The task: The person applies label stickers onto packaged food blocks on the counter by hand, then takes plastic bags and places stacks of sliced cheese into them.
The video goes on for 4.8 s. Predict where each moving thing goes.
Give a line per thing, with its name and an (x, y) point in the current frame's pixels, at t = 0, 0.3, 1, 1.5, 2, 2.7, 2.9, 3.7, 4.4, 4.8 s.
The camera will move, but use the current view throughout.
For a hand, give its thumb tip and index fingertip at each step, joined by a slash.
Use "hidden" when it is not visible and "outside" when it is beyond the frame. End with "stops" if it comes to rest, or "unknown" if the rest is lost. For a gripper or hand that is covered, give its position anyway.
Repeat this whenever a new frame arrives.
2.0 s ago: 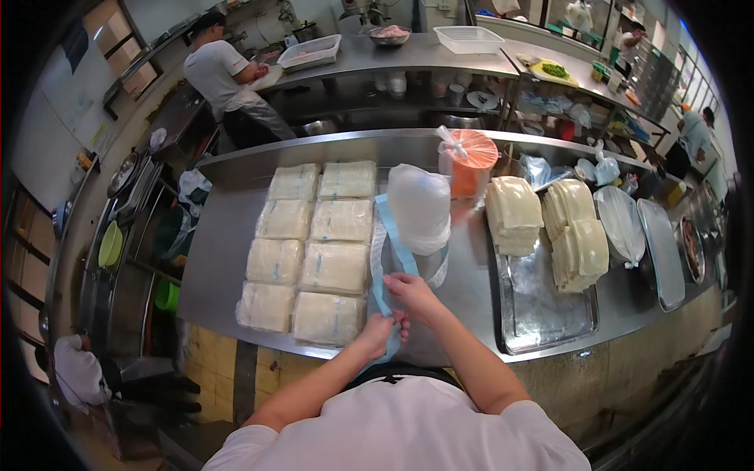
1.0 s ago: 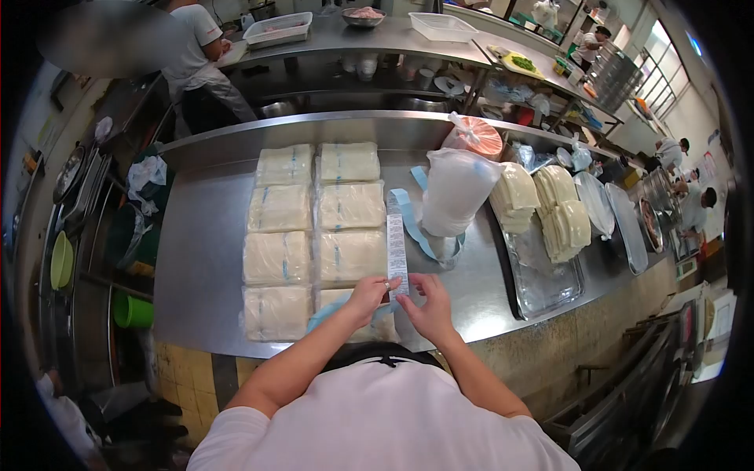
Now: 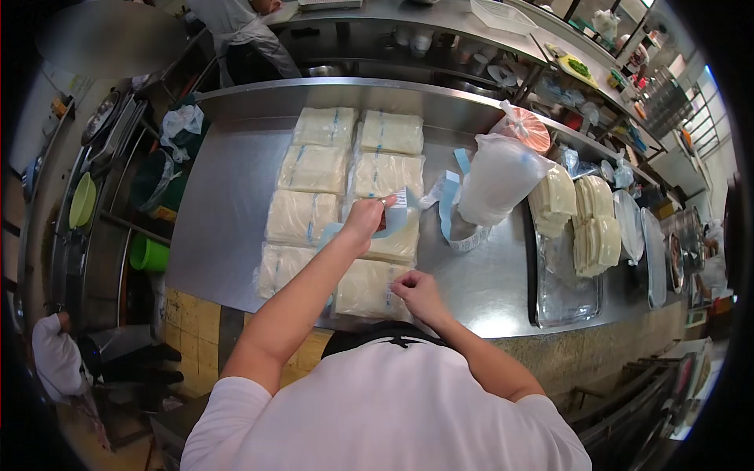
blue-backed label strip: (398, 206) (397, 215) (412, 233) (414, 234) (406, 239) (409, 241) (402, 242) (410, 258) (406, 243) (407, 242)
white label sticker: hidden hidden hidden hidden (400, 257) (401, 259) (393, 255) (386, 225) stops
left hand: (392, 199)/(396, 205) (396, 211)/(399, 221) (405, 237)/(413, 246) (403, 247)/(410, 250) (399, 249)/(404, 254) (403, 249)/(408, 255) (401, 258)/(406, 265) (411, 263)/(413, 273) (407, 254)/(412, 259) (406, 252)/(412, 257)
right hand: (393, 285)/(396, 285) (383, 287)/(395, 279) (413, 253)/(418, 240) (415, 265)/(415, 258) (408, 265)/(409, 256) (410, 267)/(409, 264) (400, 252)/(403, 246) (413, 236)/(422, 225) (414, 268)/(418, 260) (413, 266)/(414, 258)

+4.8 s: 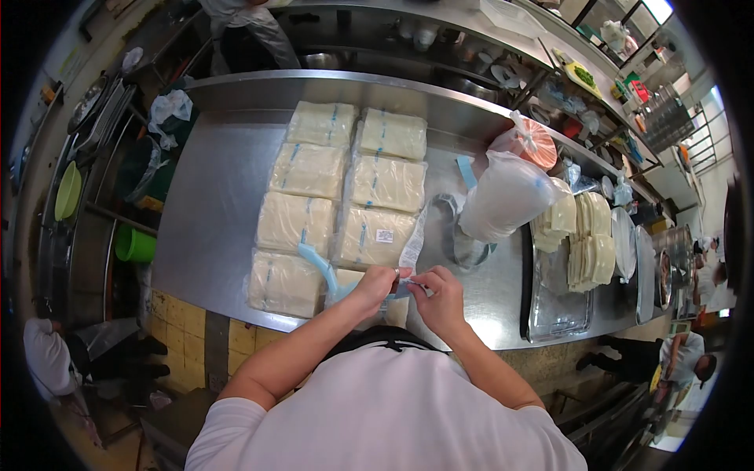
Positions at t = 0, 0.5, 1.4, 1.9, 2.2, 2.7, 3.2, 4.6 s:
white label sticker: (406, 280) (405, 204) (390, 181) stops
white label sticker: hidden hidden hidden hidden (406, 277) (407, 153) (399, 132) (398, 136)
right hand: (413, 288)/(416, 281) (408, 202)/(415, 204) (413, 198)/(419, 185) (416, 278)/(417, 269) (411, 284)/(413, 281) (409, 155)/(412, 157) (399, 133)/(411, 122) (404, 294)/(403, 292)

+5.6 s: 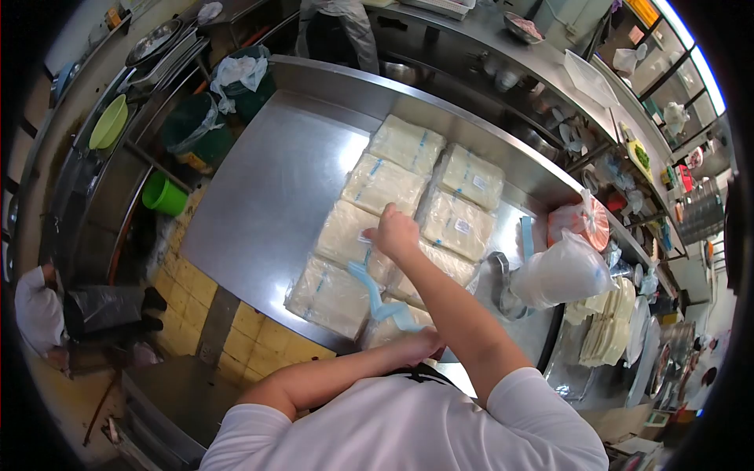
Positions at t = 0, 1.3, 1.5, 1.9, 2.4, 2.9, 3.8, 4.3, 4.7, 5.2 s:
blue-backed label strip: (398, 313) (460, 317) (463, 313) (463, 308) (468, 314) (451, 326) (405, 299) (468, 302) (474, 317) (469, 318)
white label sticker: hidden hidden (456, 328) (460, 323) (459, 333) (452, 272) (394, 193) stops
left hand: (456, 335)/(456, 346) (454, 318)/(461, 322) (453, 315)/(460, 319) (457, 312)/(462, 317) (455, 318)/(460, 320) (450, 320)/(451, 325) (446, 323)/(447, 332) (462, 320)/(462, 317) (463, 321)/(469, 326) (447, 311)/(455, 312)
right hand: (376, 230)/(387, 217) (462, 337)/(465, 331) (462, 333)/(466, 330) (463, 327)/(468, 323) (467, 337)/(470, 335) (454, 280)/(457, 276) (414, 185)/(430, 175) (478, 316)/(480, 306) (475, 343)/(478, 337) (466, 353)/(470, 353)

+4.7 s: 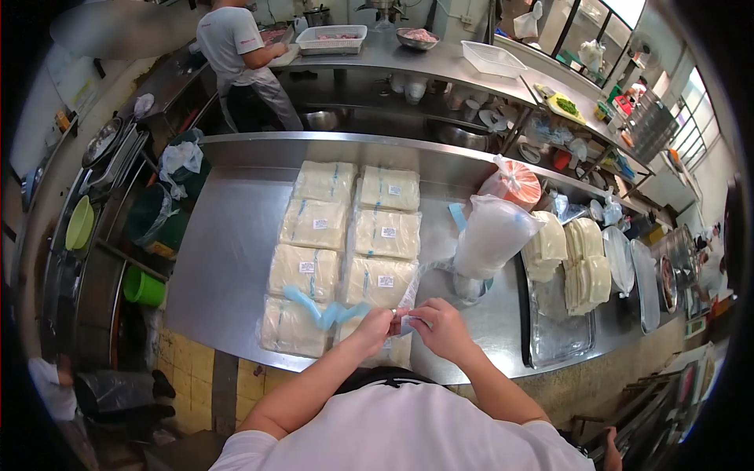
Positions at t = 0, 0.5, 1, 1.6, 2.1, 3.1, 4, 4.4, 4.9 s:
blue-backed label strip: (408, 300) (404, 303) (402, 308) (399, 307) (397, 297) (412, 302) (364, 328) (351, 316) (351, 314)
white label sticker: hidden (397, 318) (356, 203) (332, 182) stops
white label sticker: hidden hidden hidden hidden hidden (410, 320) (328, 270) (292, 330) (295, 328)
left hand: (403, 308)/(410, 312) (390, 306)/(399, 305) (399, 311)/(404, 319) (398, 302)/(403, 312) (395, 300)/(396, 304) (404, 310)/(412, 312) (416, 326)/(424, 334) (414, 334)/(424, 330) (413, 335)/(427, 332)
right hand: (415, 322)/(414, 315) (404, 331)/(405, 329) (358, 203)/(361, 205) (332, 181)/(337, 178) (362, 203)/(366, 198) (417, 324)/(418, 318) (328, 277)/(331, 271) (290, 331)/(293, 329) (293, 325)/(301, 308)

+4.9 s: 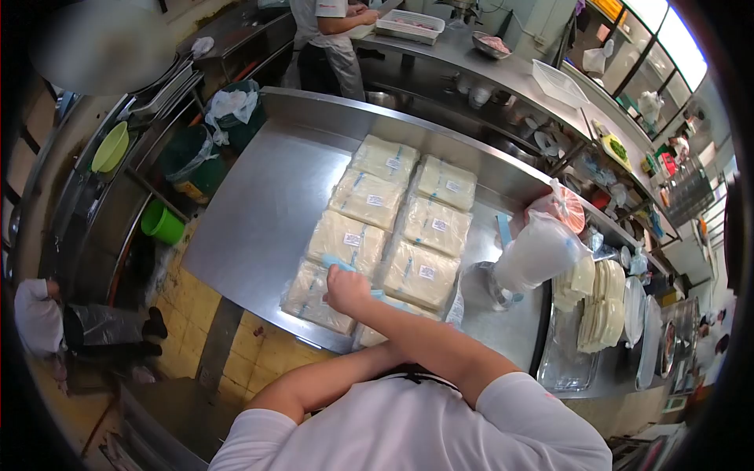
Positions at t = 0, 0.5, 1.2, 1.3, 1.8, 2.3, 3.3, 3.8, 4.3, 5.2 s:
blue-backed label strip: (383, 297) (453, 308) (448, 341) (443, 341) (518, 308) (455, 311) (442, 297) stops
clear plastic bag: hidden hidden hidden hidden hidden (555, 259) (511, 344) (519, 350) (527, 344) (533, 342)
stack of cheese slices: (578, 276) (578, 276) (578, 276) (578, 276) (578, 276) (578, 276) (578, 276) (581, 267) (578, 268) (593, 310)
left hand: (441, 331)/(454, 332) (453, 331)/(458, 334) (400, 311)/(399, 293) (378, 305)/(376, 293) (545, 324)/(547, 315) (472, 348)/(463, 337) (513, 373)/(518, 363) (515, 362)/(519, 360) (526, 353)/(529, 351) (532, 331)/(530, 331)
right hand: (326, 295)/(338, 279) (364, 283)/(372, 268) (488, 351)/(493, 345) (492, 349)/(496, 344) (596, 284)/(600, 276) (570, 243)/(572, 234) (546, 351)/(542, 349) (579, 258)/(595, 251) (579, 260)/(586, 250) (618, 326)/(614, 309)

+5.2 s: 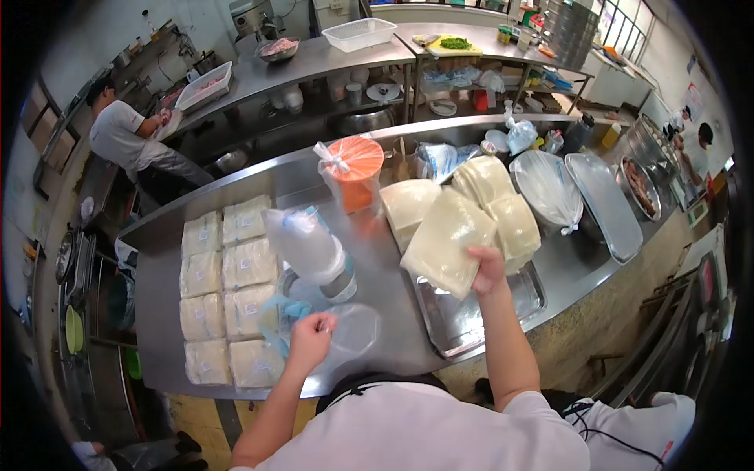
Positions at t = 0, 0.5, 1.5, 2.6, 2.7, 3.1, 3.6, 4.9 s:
clear plastic bag: (345, 331) (307, 323) (337, 328) (366, 327) (360, 330) (355, 335) (340, 344) (360, 332)
stack of cheese slices: (448, 240) (363, 362) (369, 339) (382, 329) (380, 328) (371, 332) (356, 337) (366, 320)
left hand: (331, 322)/(333, 322) (334, 339)/(339, 330) (336, 342)/(335, 332) (357, 366)/(352, 368) (362, 373)/(357, 373) (373, 389)/(369, 389) (382, 348)/(379, 344) (366, 386)/(363, 388)
right hand: (473, 247)/(456, 229) (373, 371)/(359, 346) (362, 356)/(368, 337) (381, 340)/(379, 322) (379, 337)/(377, 325) (372, 342)/(366, 334) (369, 343)/(359, 342) (371, 326)/(368, 324)

